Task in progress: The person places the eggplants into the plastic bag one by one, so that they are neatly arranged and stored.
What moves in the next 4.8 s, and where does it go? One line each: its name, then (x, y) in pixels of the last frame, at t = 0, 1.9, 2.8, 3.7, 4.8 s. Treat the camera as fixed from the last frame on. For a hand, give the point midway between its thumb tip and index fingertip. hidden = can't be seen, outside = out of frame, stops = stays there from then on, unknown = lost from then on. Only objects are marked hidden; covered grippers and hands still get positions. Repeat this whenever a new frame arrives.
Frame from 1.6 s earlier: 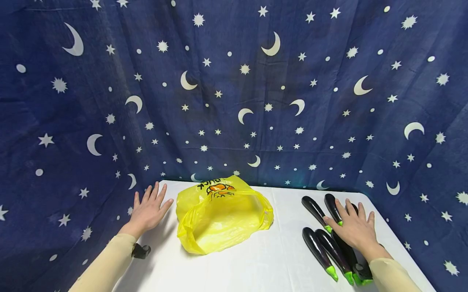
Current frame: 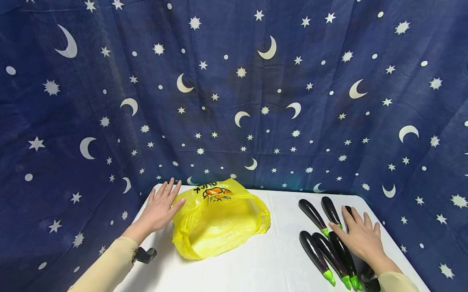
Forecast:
purple eggplant: (364, 268) (364, 268) (364, 262) hidden (358, 244)
left hand: (183, 193) (204, 211) (199, 209) (204, 207) unknown
right hand: (341, 216) (383, 260) (374, 258) unknown

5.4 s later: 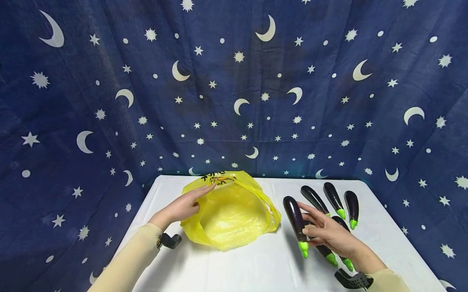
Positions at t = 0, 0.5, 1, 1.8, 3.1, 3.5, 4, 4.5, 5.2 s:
purple eggplant: (296, 224) (253, 225) (227, 211) (216, 213) (210, 209) (204, 215) stops
right hand: (303, 217) (257, 218) (230, 206) (213, 207) (211, 204) (210, 206) (214, 205) (218, 207) (242, 216)

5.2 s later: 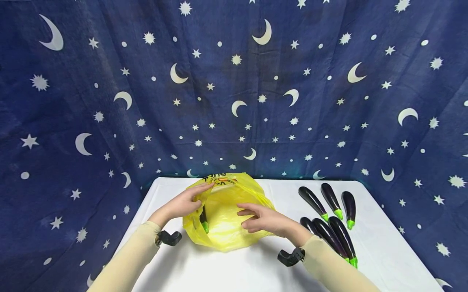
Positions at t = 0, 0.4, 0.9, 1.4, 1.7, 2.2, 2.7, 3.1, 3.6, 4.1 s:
right hand: (240, 217) (263, 212) (307, 205) (335, 208) (345, 212) (348, 223) (349, 229) (350, 231) stops

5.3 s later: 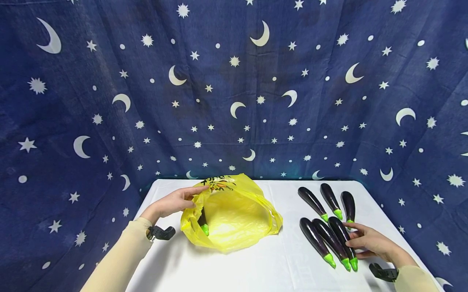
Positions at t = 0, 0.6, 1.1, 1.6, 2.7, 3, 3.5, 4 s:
purple eggplant: (344, 242) (344, 242) (344, 242) (344, 241) (350, 231) (344, 225) (327, 216) (312, 213)
right hand: (349, 235) (349, 235) (349, 236) (349, 236) (355, 226) (350, 221) (333, 212) (316, 208)

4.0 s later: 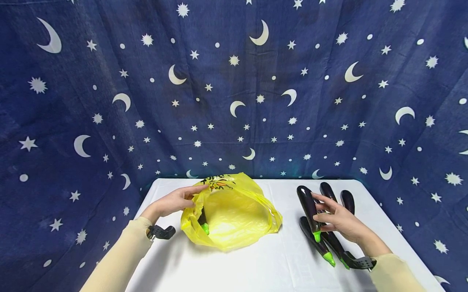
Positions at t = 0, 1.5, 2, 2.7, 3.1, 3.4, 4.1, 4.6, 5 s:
purple eggplant: (311, 212) (248, 219) (231, 221) (220, 213) (217, 208) (214, 209) (209, 212) stops
right hand: (315, 206) (251, 213) (234, 215) (222, 208) (219, 204) (216, 205) (211, 207) stops

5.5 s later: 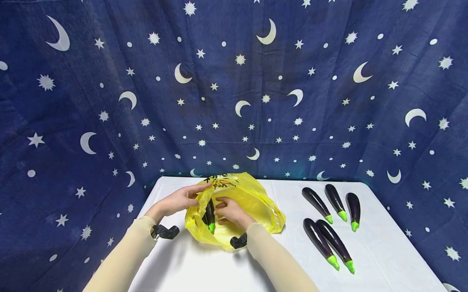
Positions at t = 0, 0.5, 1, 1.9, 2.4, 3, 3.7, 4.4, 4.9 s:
right hand: (215, 208) (217, 208) (221, 216) (246, 222) (269, 213) (298, 203) (316, 204) (327, 216) (330, 227)

